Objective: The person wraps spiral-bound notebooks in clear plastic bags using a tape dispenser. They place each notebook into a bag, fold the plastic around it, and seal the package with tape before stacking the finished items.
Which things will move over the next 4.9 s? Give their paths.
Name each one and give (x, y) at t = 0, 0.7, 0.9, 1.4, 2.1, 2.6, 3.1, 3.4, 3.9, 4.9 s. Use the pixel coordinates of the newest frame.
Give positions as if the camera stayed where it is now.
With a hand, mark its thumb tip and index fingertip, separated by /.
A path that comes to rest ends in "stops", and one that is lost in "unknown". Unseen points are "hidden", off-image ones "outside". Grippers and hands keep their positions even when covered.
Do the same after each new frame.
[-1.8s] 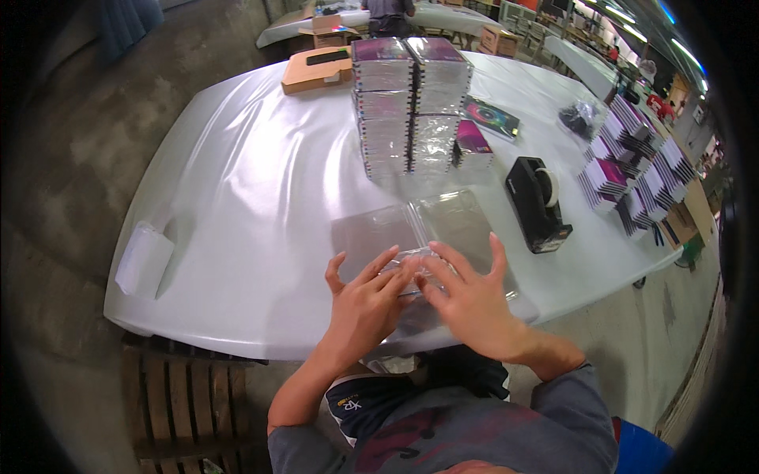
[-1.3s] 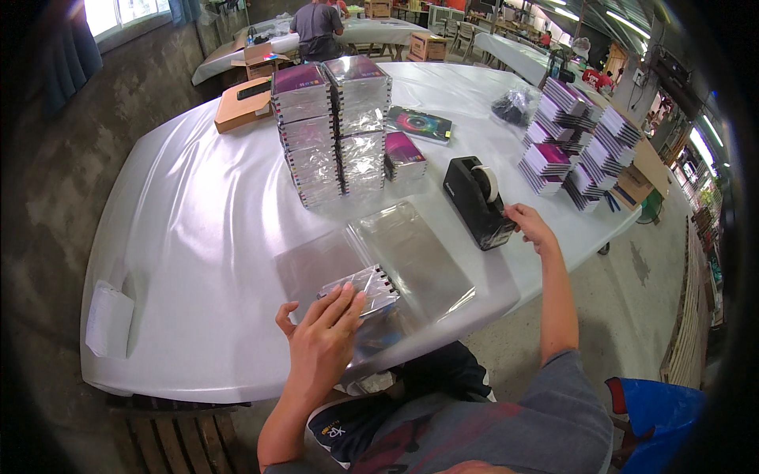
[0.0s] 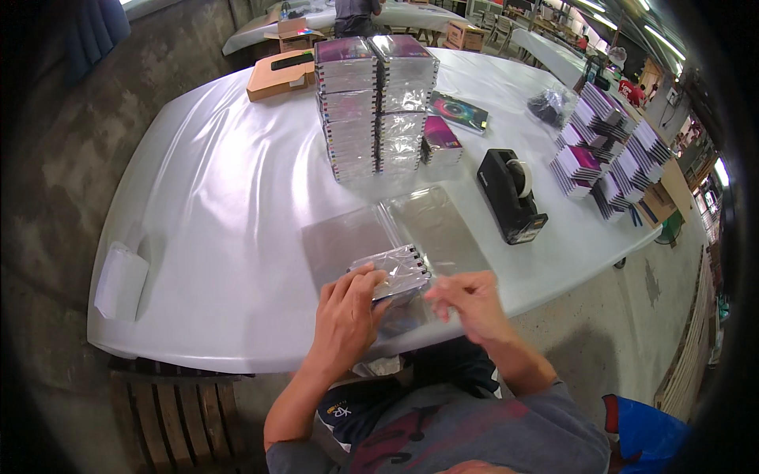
plastic-wrapped bundle of purple spiral notebooks: (391, 282) (393, 276) (394, 278) (405, 285) (473, 123) (444, 121) (451, 130) (444, 126) stops
small strip of clear tape: (425, 295) (390, 292) (388, 295) hidden hidden hidden hidden hidden hidden hidden
left hand: (385, 302)/(381, 275) (384, 304)/(392, 268) (379, 308)/(389, 265) (398, 302)/(413, 258) (369, 283)/(342, 231) (352, 285)/(332, 233) (358, 281)/(339, 229) unknown
right hand: (441, 278)/(430, 291) (395, 292)/(384, 308) (391, 294)/(387, 306) (422, 295)/(418, 304) (484, 125)/(476, 121) (439, 112)/(441, 118) (449, 125)/(453, 129) (442, 115)/(444, 117) (437, 112)/(440, 113) (563, 179)/(580, 155)

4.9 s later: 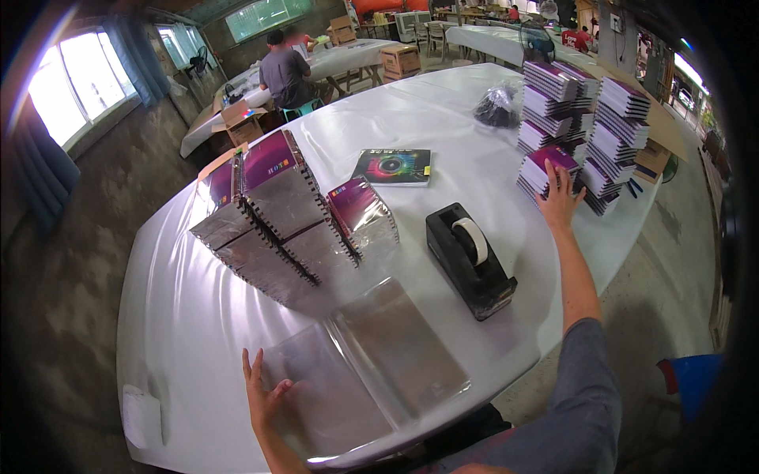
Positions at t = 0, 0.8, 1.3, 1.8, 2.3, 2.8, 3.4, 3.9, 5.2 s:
stack of spiral notebooks with blue and purple covers: (550, 168) (547, 156) (349, 371) (352, 385) (358, 378) (361, 366) (360, 366) (358, 363) (349, 366)
clear plastic wrapping sheet: (359, 370) (359, 370) (359, 370) (359, 370) (359, 370) (359, 370) (337, 378) (337, 390) (363, 403)
left hand: (297, 384)/(260, 350) (288, 381)/(246, 349) (349, 422)/(259, 353) (378, 402)/(309, 371) (375, 395)/(330, 379) (344, 396)/(303, 389) (334, 397)/(304, 373) (331, 415)/(291, 373) (354, 401)/(305, 347)
right hand: (540, 194)/(548, 160) (547, 171)/(564, 146) (385, 381)/(364, 323) (358, 419)/(351, 350) (358, 408)/(357, 362) (351, 369)/(355, 355) (349, 369)/(352, 356) (342, 365)/(349, 354) (342, 354)/(366, 311)

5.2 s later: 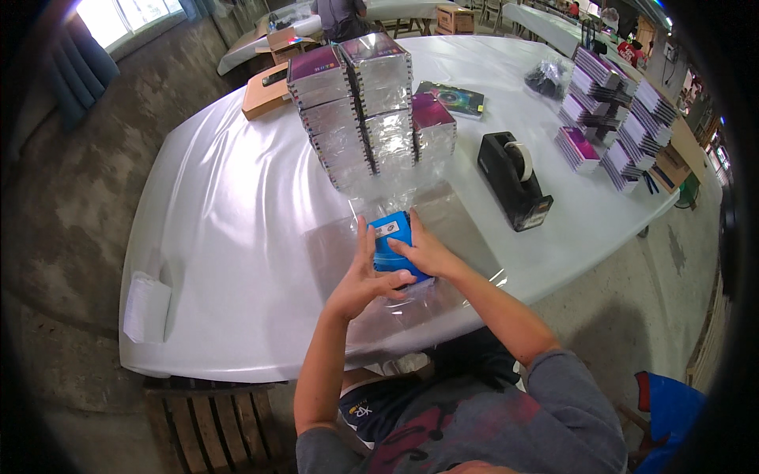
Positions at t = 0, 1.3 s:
clear plastic wrapping sheet: (409, 284) (433, 254)
left hand: (406, 276)/(359, 225) (387, 277)/(381, 248)
right hand: (388, 242)/(413, 210) (451, 247)/(462, 226)

